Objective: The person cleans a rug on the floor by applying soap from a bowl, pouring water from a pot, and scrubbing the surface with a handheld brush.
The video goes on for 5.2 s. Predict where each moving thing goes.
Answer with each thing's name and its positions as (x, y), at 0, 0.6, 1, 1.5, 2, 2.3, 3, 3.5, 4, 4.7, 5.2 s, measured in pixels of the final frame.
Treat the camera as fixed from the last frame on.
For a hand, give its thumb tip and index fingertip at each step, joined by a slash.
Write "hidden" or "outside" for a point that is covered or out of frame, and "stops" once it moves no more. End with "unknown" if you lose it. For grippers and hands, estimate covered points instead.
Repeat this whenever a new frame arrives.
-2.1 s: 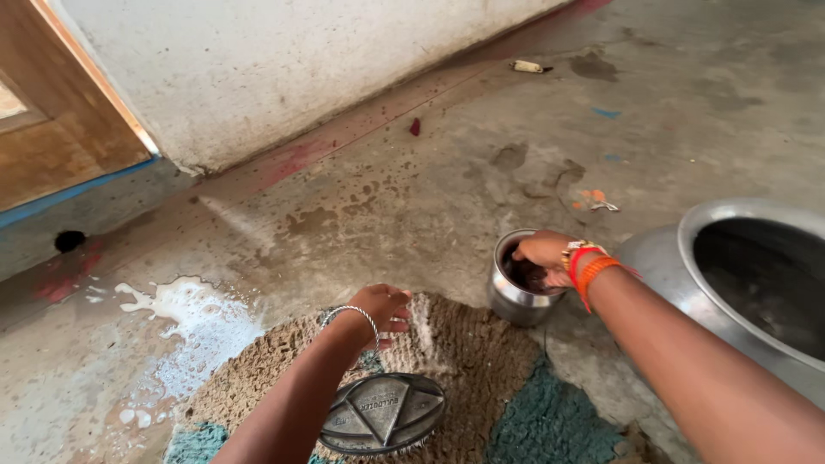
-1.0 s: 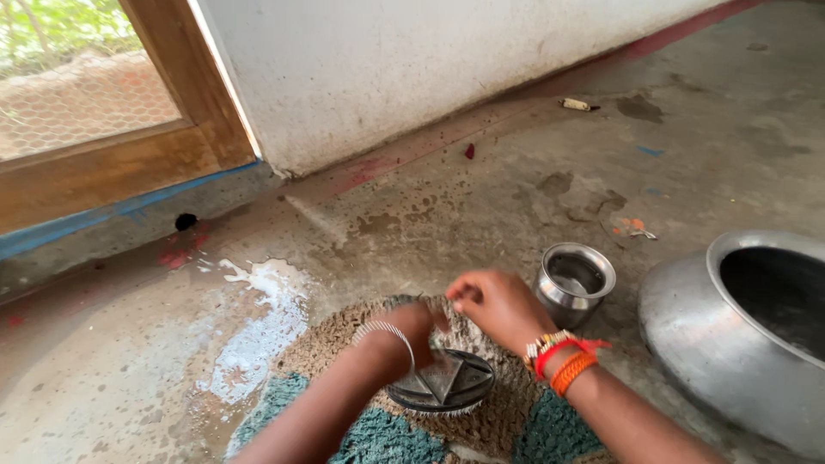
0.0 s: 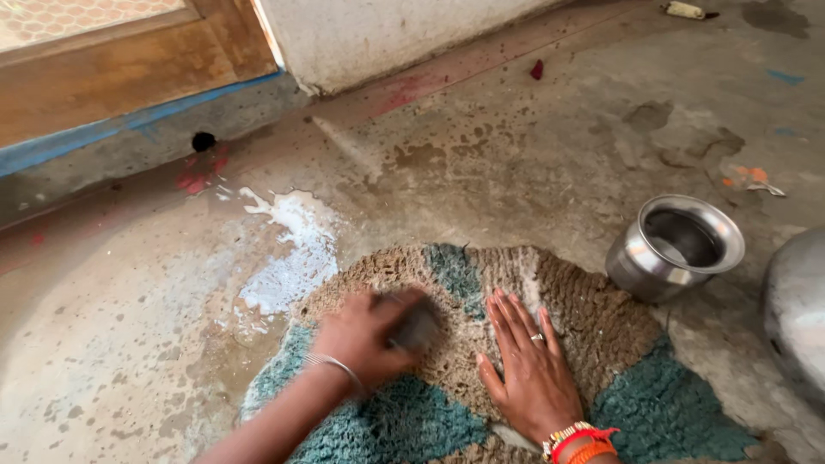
black oval scrub brush: (407, 324) (424, 303) (385, 262) (450, 314) (363, 219) (454, 304) (440, 260) (464, 300) (418, 258) (480, 315) (486, 303)
left hand: (414, 351)/(412, 291) (439, 328)/(431, 273) (405, 306)/(397, 260) (443, 317)/(433, 276) (401, 249)/(356, 209) (451, 316)/(456, 270) (441, 275)/(423, 233) (468, 312)/(465, 269) (441, 278)/(412, 242) (464, 303)/(445, 257) (464, 279)/(440, 247)
right hand: (478, 358)/(493, 298) (490, 350)/(501, 293) (500, 360)/(516, 297) (506, 359)/(527, 296) (506, 360)/(523, 300) (507, 363)/(524, 302) (506, 362)/(521, 301) (507, 359)/(520, 300) (504, 360)/(517, 301) (506, 359)/(533, 294) (526, 383)/(561, 311)

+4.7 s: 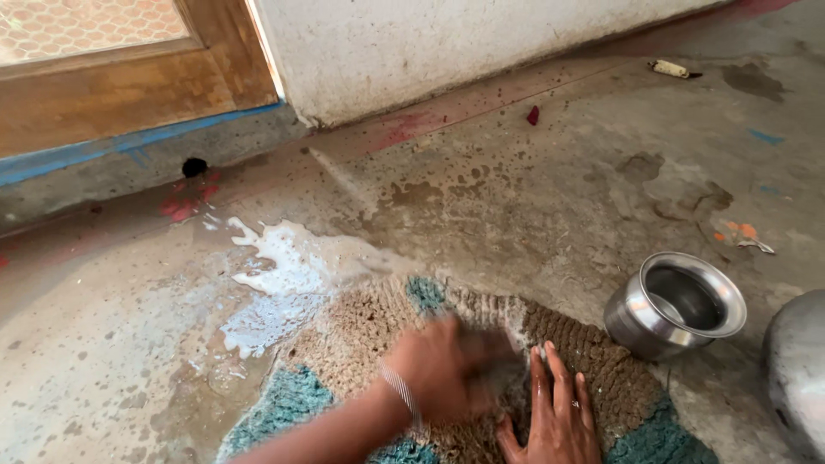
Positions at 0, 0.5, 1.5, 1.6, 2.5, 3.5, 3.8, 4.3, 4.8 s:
black oval scrub brush: (482, 365) (487, 351) (424, 317) (505, 450) (515, 453) (341, 340) (564, 456) (564, 455) outside
left hand: (465, 351)/(448, 300) (466, 325)/(442, 288) (457, 356)/(451, 308) (494, 436)/(502, 379) outside/(514, 410) (396, 372)/(372, 330) outside/(548, 417) outside/(544, 427) outside/(536, 431)
right hand: (505, 412)/(535, 344) (525, 439)/(563, 363) outside/(585, 390) outside/(581, 391) outside/(581, 396) outside/(583, 406) outside/(589, 412) outside/(591, 410) outside/(607, 414)

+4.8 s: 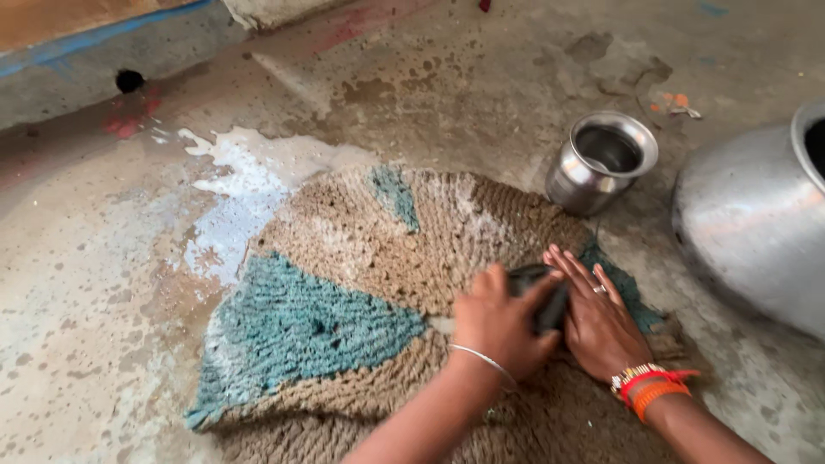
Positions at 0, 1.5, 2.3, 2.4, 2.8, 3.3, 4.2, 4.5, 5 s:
black oval scrub brush: (534, 296) (355, 155) (390, 210) (388, 221) (463, 225) (470, 222) (446, 208) (331, 206) (344, 193)
left hand: (508, 310)/(488, 274) (386, 156)/(364, 99) (375, 208)/(387, 178) (377, 218)/(383, 178) (355, 222)/(351, 181) (315, 230)/(308, 189) (318, 216)/(320, 175) stops
right hand: (560, 300)/(547, 253) (543, 277)/(541, 235) (383, 244)/(422, 172) (390, 255)/(424, 182) (437, 260)/(476, 193) (430, 246)/(471, 198) (425, 229)/(438, 174) (335, 225)/(342, 190) (342, 216)/(350, 181)

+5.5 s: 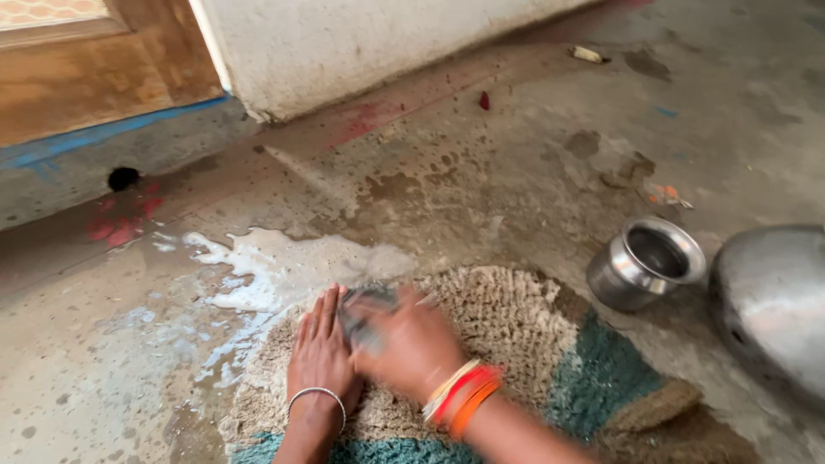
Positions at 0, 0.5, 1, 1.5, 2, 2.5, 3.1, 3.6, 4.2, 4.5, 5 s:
black oval scrub brush: (369, 317) (416, 280) (471, 269) (486, 257) (483, 290) (521, 288) (508, 332) (438, 363) (510, 272) (486, 305) (514, 243)
brown and teal shaggy rug: (470, 387) (470, 387) (470, 387) (470, 387) (470, 387) (470, 387) (462, 399) (466, 409) (445, 377) (444, 350) (444, 350)
left hand: (357, 334)/(346, 284) (349, 328)/(337, 285) (352, 327)/(341, 283) (342, 325)/(327, 281) (339, 322)/(323, 275) (367, 336)/(365, 290) (376, 325)/(367, 277) (388, 341)/(369, 292) (421, 326)/(413, 277) stops
right hand: (374, 345)/(377, 297) (419, 311)/(416, 270) (451, 304)/(457, 266) (459, 292)/(468, 250) (451, 323)/(455, 281) (489, 324)/(498, 283) (480, 358)/(498, 306) (432, 396)/(420, 329) (490, 303)/(498, 261) (475, 325)/(468, 274) (480, 271)/(493, 235)

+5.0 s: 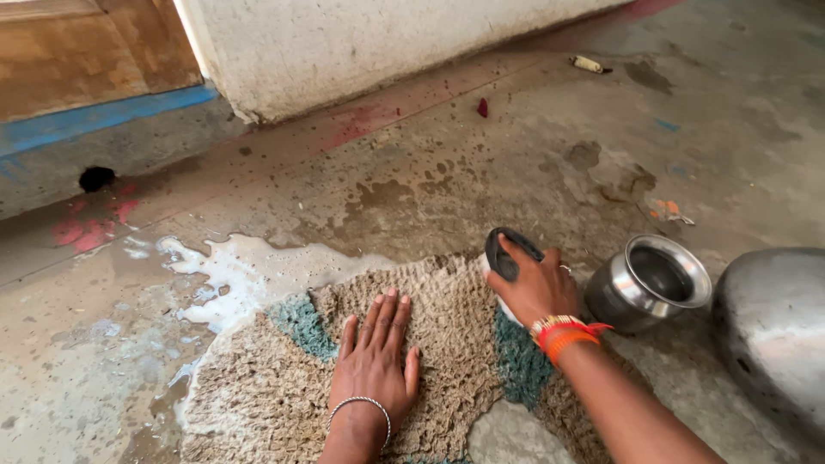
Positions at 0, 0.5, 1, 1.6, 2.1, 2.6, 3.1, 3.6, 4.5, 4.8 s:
black oval scrub brush: (512, 260) (439, 298) (482, 246) (424, 301) (492, 265) (534, 257) (446, 317) (495, 276) (523, 221) (601, 212)
left hand: (414, 348)/(404, 292) (416, 339)/(394, 282) (416, 340)/(389, 286) (420, 339)/(381, 284) (420, 339)/(382, 287) (419, 341)/(383, 287) (425, 338)/(389, 283) (425, 337)/(391, 285) stops
right hand: (475, 289)/(490, 251) (440, 297)/(443, 254) (453, 277)/(465, 232) (423, 311)/(413, 264) (479, 292)/(481, 248) (499, 279)/(525, 249) (452, 320)/(484, 268) (483, 316)/(476, 263) (499, 241)/(512, 208) (576, 206)/(575, 169)

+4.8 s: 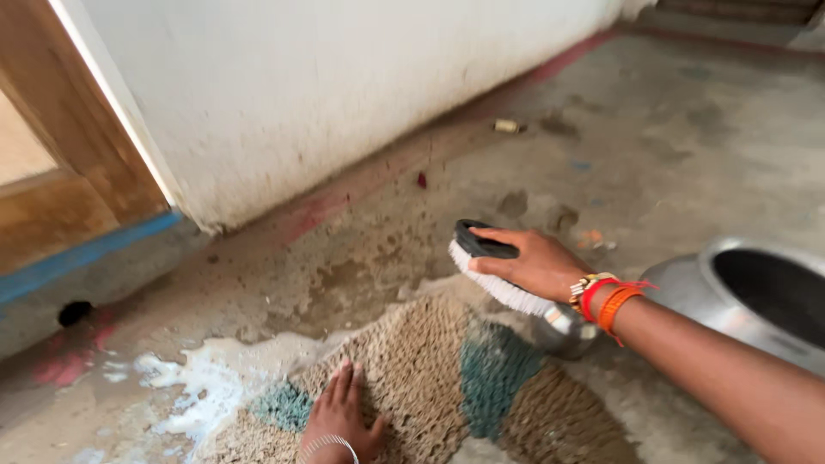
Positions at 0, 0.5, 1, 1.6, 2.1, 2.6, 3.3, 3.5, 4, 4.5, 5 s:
black oval scrub brush: (496, 264) (477, 276) (463, 315) (496, 349) (454, 313) (415, 274) (416, 306) (491, 394) (477, 378) (401, 319) (412, 284)
left hand: (381, 415)/(353, 363) (456, 276)/(450, 293) (487, 355)/(441, 305) (491, 370)/(454, 327) (465, 341)/(446, 307) (460, 306)/(431, 276) (446, 326)/(429, 302) (483, 394)/(440, 347) (476, 392)/(463, 360) (445, 342)/(429, 319) (447, 309)/(400, 279)
right hand: (471, 265)/(474, 232) (521, 242)/(493, 253) (502, 344)/(493, 321) (528, 363)/(521, 314) (525, 362)/(531, 305) (525, 357)/(530, 303) (533, 362)/(528, 307) stops

